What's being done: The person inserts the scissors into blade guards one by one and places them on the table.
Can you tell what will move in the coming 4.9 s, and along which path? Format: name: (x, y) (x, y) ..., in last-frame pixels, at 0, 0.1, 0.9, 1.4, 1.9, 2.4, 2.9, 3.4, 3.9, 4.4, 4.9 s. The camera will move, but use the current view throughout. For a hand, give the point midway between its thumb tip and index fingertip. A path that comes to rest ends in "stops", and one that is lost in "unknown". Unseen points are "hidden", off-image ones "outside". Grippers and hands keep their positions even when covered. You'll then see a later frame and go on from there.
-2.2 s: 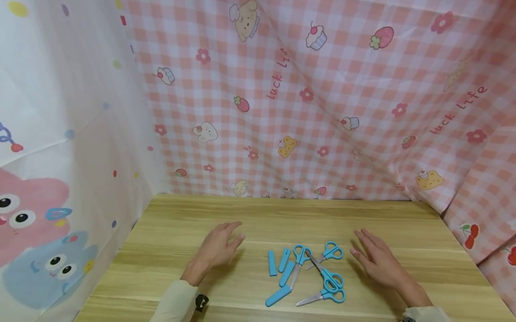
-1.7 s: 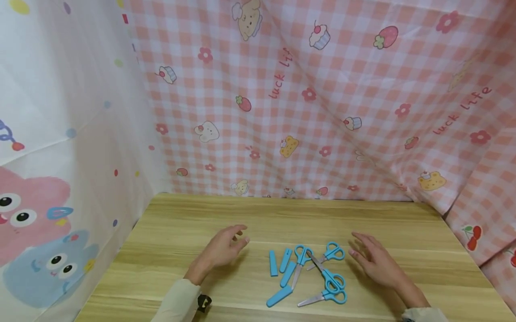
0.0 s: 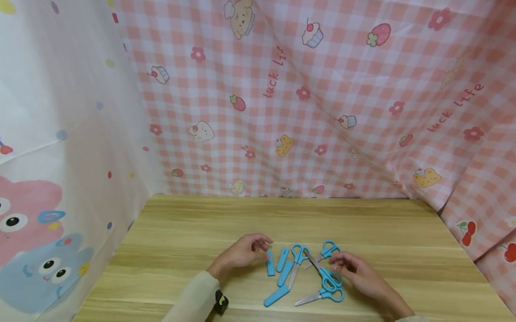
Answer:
blue plastic blade guard: (270, 263) (270, 263) (271, 266) (273, 264) (272, 263) (270, 264) (269, 263) (269, 261) (271, 258) (271, 256) (268, 251)
blue-handled scissors: (322, 271) (322, 271) (321, 271) (321, 271) (321, 271) (321, 270) (323, 268) (326, 264) (328, 262) (331, 261) (333, 258)
left hand: (269, 246) (271, 249) (273, 258) (273, 259) (272, 261) (270, 261) (269, 261) (269, 258) (269, 255) (271, 253) (271, 244)
right hand: (326, 259) (326, 260) (320, 266) (320, 268) (320, 269) (321, 270) (323, 267) (325, 261) (327, 261) (329, 256) (331, 254)

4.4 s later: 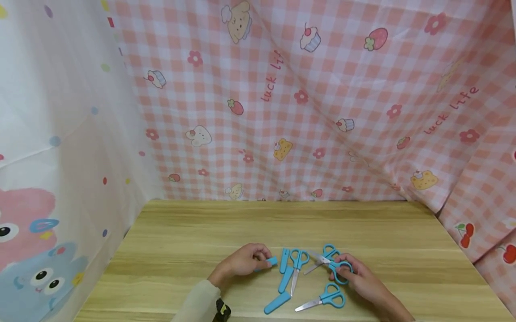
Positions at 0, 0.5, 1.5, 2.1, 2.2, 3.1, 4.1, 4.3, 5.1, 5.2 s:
blue plastic blade guard: (270, 261) (268, 256) (262, 255) (262, 252) (263, 252) (271, 254) (277, 254) stops
blue-handled scissors: (331, 265) (333, 262) (335, 259) (331, 255) (330, 255) (323, 254) (319, 255) stops
left hand: (270, 258) (270, 249) (269, 249) (270, 246) (270, 246) (272, 245) (277, 245) stops
right hand: (329, 260) (331, 258) (331, 255) (329, 252) (327, 251) (320, 252) (316, 252) stops

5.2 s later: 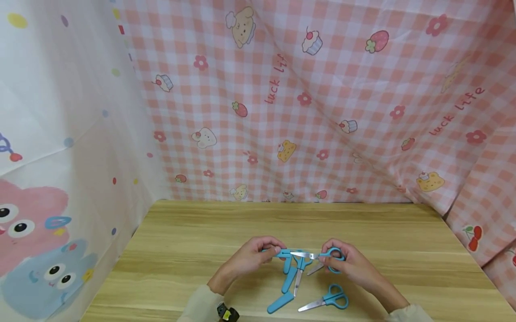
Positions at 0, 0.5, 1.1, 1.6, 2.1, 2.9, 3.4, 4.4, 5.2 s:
blue-handled scissors: (319, 256) (318, 257) (317, 256) (316, 256) (314, 256) (311, 254) stops
right hand: (317, 253) (316, 254) (314, 253) (314, 252) (313, 252) (310, 249) (308, 249) stops

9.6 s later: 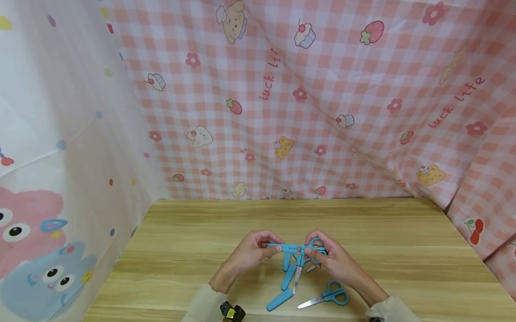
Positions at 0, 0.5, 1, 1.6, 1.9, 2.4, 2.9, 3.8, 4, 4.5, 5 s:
blue plastic blade guard: (283, 248) (283, 248) (284, 250) (285, 250) (284, 251) (284, 250) (286, 244) (286, 235) (287, 232) (287, 230) (287, 226)
blue-handled scissors: (305, 249) (304, 249) (304, 250) (305, 251) (304, 252) (303, 250) (305, 245) (305, 237) (306, 234) (306, 231) (305, 227)
left hand: (281, 243) (280, 244) (281, 245) (282, 246) (282, 246) (283, 245) (284, 239) (283, 229) (283, 227) (283, 224) (282, 221)
right hand: (302, 244) (300, 244) (301, 245) (301, 247) (301, 248) (299, 244) (300, 238) (302, 230) (303, 227) (302, 224) (303, 220)

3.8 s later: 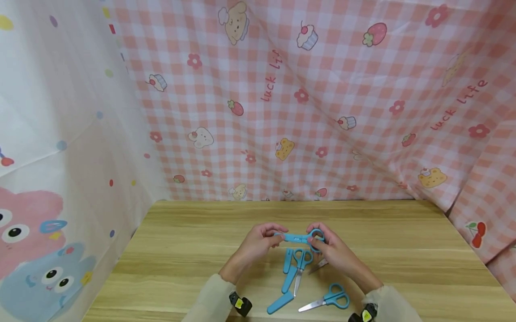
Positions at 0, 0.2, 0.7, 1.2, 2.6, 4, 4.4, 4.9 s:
blue plastic blade guard: (287, 237) (287, 234) (288, 232) (288, 228) stops
blue-handled scissors: (306, 239) (307, 236) (307, 234) (306, 229) (304, 222) stops
left hand: (284, 231) (284, 229) (284, 226) (282, 223) (279, 217) stops
right hand: (303, 232) (304, 229) (304, 226) (303, 222) (306, 213) stops

